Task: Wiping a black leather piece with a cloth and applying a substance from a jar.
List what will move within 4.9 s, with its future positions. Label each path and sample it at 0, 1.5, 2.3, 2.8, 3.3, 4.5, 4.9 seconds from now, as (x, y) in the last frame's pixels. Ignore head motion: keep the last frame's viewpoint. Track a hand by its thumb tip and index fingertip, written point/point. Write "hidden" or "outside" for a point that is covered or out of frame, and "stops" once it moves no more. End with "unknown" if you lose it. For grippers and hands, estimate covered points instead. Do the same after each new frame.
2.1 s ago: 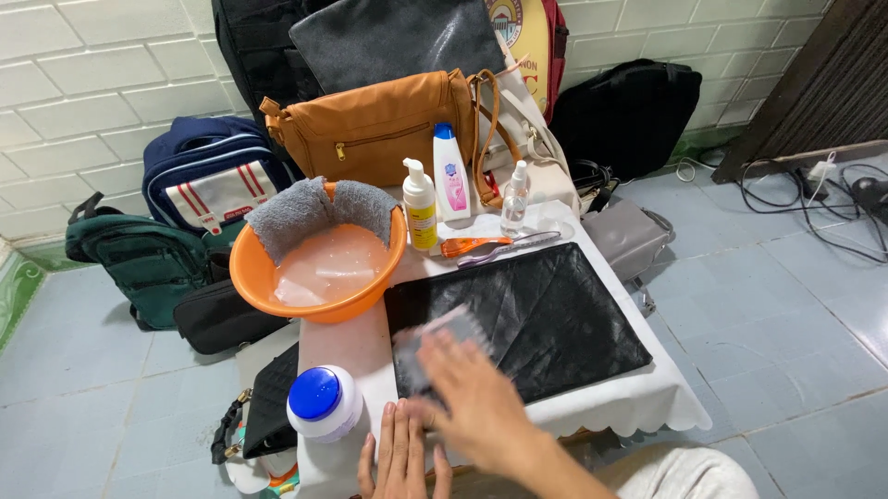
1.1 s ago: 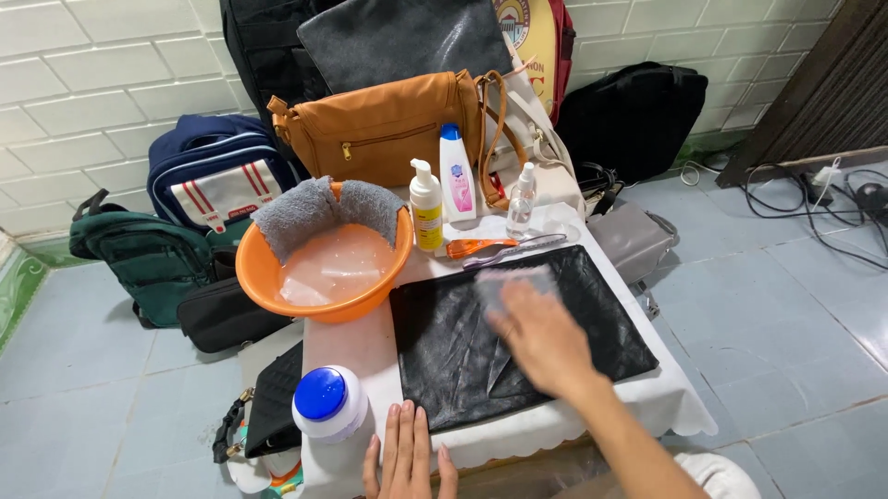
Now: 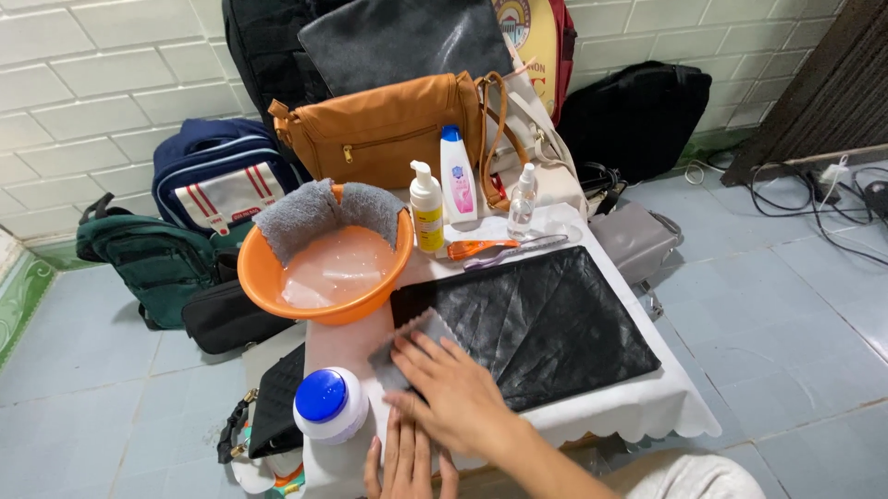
small gray cloth with pink edge: (416, 352) (527, 281) (564, 309) (479, 411) (548, 393) (512, 392) (613, 340)
left hand: (443, 462)/(421, 417) (445, 459)/(420, 419) (447, 457)/(422, 417) (449, 458)/(399, 422) (453, 462)/(419, 419) (464, 461)/(418, 420) (462, 458)/(419, 418)
right hand: (390, 396)/(396, 351) (501, 304)/(508, 275) (528, 326)/(548, 300) (469, 474)/(462, 421) (517, 452)/(530, 398) (488, 459)/(490, 396) (582, 367)/(598, 334)

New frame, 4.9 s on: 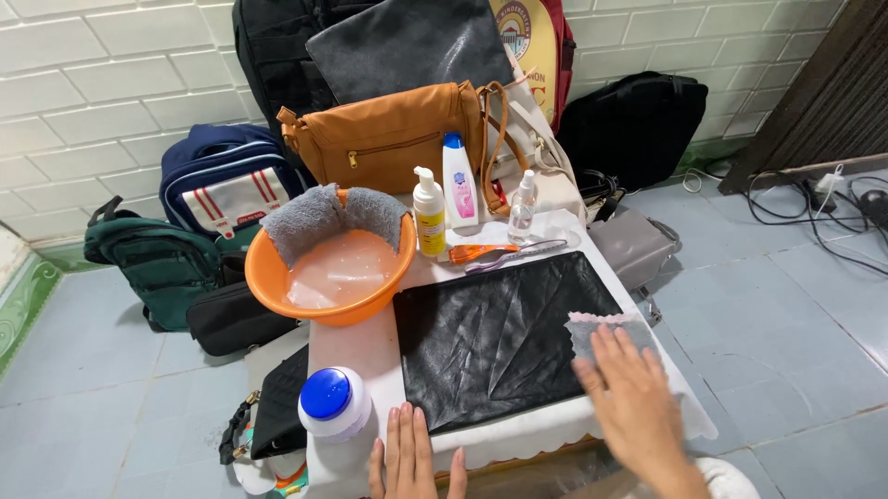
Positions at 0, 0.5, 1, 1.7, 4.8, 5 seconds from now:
small gray cloth with pink edge: (610, 341) (583, 364) (495, 402) (568, 385) (349, 313) (349, 313)
right hand: (580, 367)/(596, 335) (575, 404)/(573, 359) (465, 479)/(473, 412) (561, 425)/(553, 402) (353, 355)/(347, 350) (316, 427)/(345, 351)

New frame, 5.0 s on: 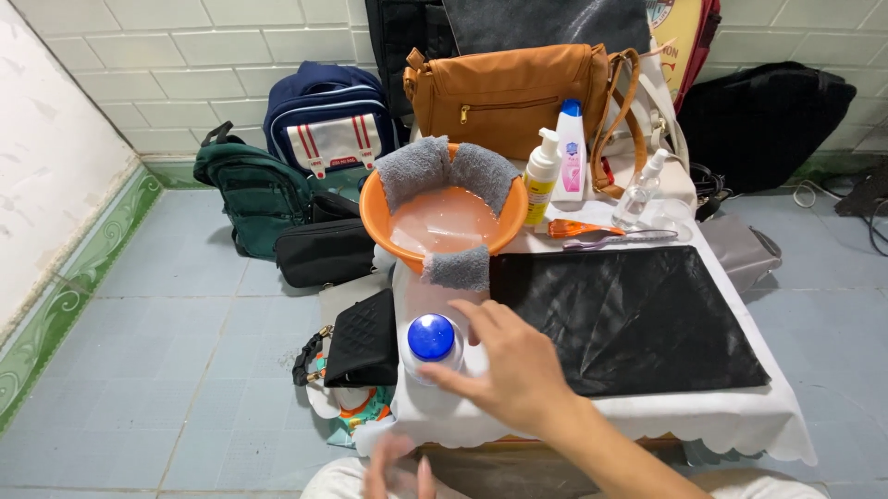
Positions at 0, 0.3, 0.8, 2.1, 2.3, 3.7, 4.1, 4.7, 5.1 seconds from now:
white plastic jar: (433, 356) (424, 366) (460, 385) (442, 405) (446, 400) (469, 402) (438, 399) (415, 402) (464, 374)
blue jar lid: (430, 337) (425, 339) (471, 368) (461, 348) (462, 350) (462, 350) (462, 350) (470, 354) (469, 335)
left hand: (426, 466)/(387, 436) (466, 400)/(390, 339) (499, 410)/(455, 347) (462, 429)/(430, 359) (460, 427)/(431, 357) (482, 421)/(461, 356) (463, 419)/(423, 358) (451, 412)/(396, 365) (501, 397)/(457, 339)
right hand: (424, 370)/(453, 305) (399, 348)/(442, 332) (446, 375)/(485, 364) (466, 372)/(465, 313) (466, 375)/(463, 314) (514, 446)/(479, 419) (505, 404)/(486, 355) (465, 378)/(461, 296) (472, 370)/(499, 263)

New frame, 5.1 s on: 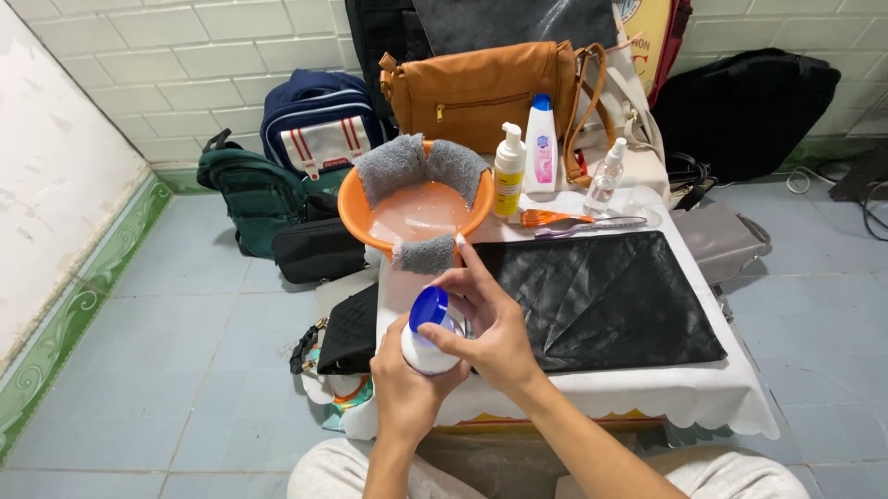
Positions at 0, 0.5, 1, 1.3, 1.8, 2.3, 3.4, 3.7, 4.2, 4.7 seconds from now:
white plastic jar: (429, 347) (432, 330) (428, 321) (428, 321) (420, 318) (415, 316) (433, 317) stops
left hand: (466, 370)/(425, 316) (465, 360)/(433, 302) (457, 344)/(429, 296) (459, 348)/(430, 295) (442, 334)/(427, 294) (423, 326)/(425, 293) (508, 394)/(475, 349) (514, 400)/(481, 357) stops
right hand: (428, 339)/(456, 242) (438, 341)/(435, 253) (420, 331)/(418, 241) (431, 329)/(401, 252) (418, 318)/(420, 244) (417, 320)/(409, 248) (557, 313)/(556, 285) (607, 296)/(614, 269) (679, 321)/(679, 292) (718, 379)/(695, 337)

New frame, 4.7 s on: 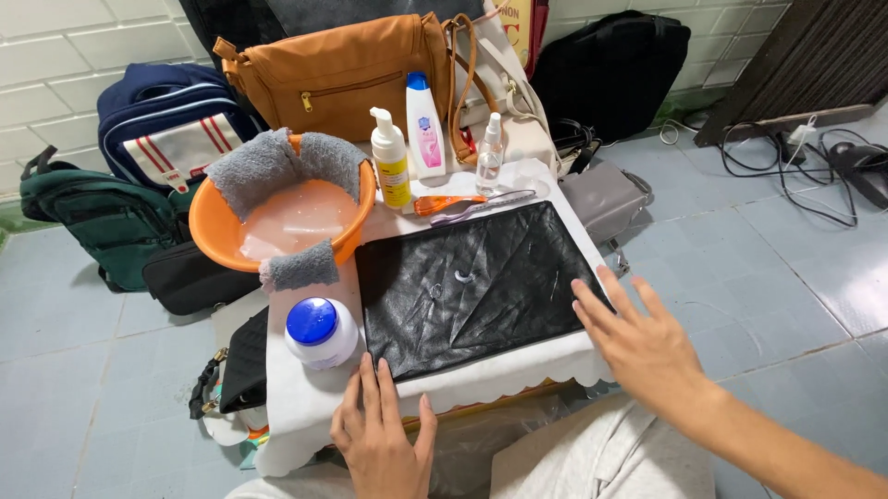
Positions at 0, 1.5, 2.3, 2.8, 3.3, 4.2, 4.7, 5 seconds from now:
right hand: (605, 336)/(581, 300) (487, 307)/(489, 271) (383, 280)/(384, 253) (373, 285)/(368, 271) (379, 307)/(363, 296) (386, 310)/(371, 289) (385, 382)/(364, 353) (421, 388)/(397, 355)

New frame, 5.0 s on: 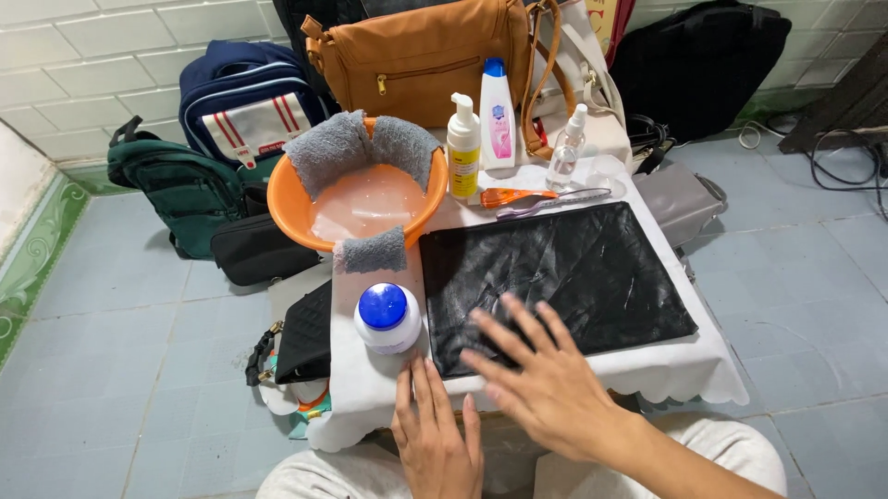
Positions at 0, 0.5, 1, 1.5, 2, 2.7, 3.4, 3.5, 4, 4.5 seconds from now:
left hand: (473, 405)/(430, 367) (475, 406)/(433, 362) (477, 408)/(436, 361) (479, 409)/(440, 362) (479, 412)/(446, 362) (477, 413)/(450, 362) stops
right hand: (492, 388)/(466, 351) (476, 366)/(475, 329) (470, 370)/(472, 331) (472, 386)/(475, 343) (487, 327)/(483, 290) (594, 352)/(614, 323) (468, 407)/(470, 363) (520, 372)/(520, 332) (510, 347)/(516, 310) (503, 310)/(507, 278)

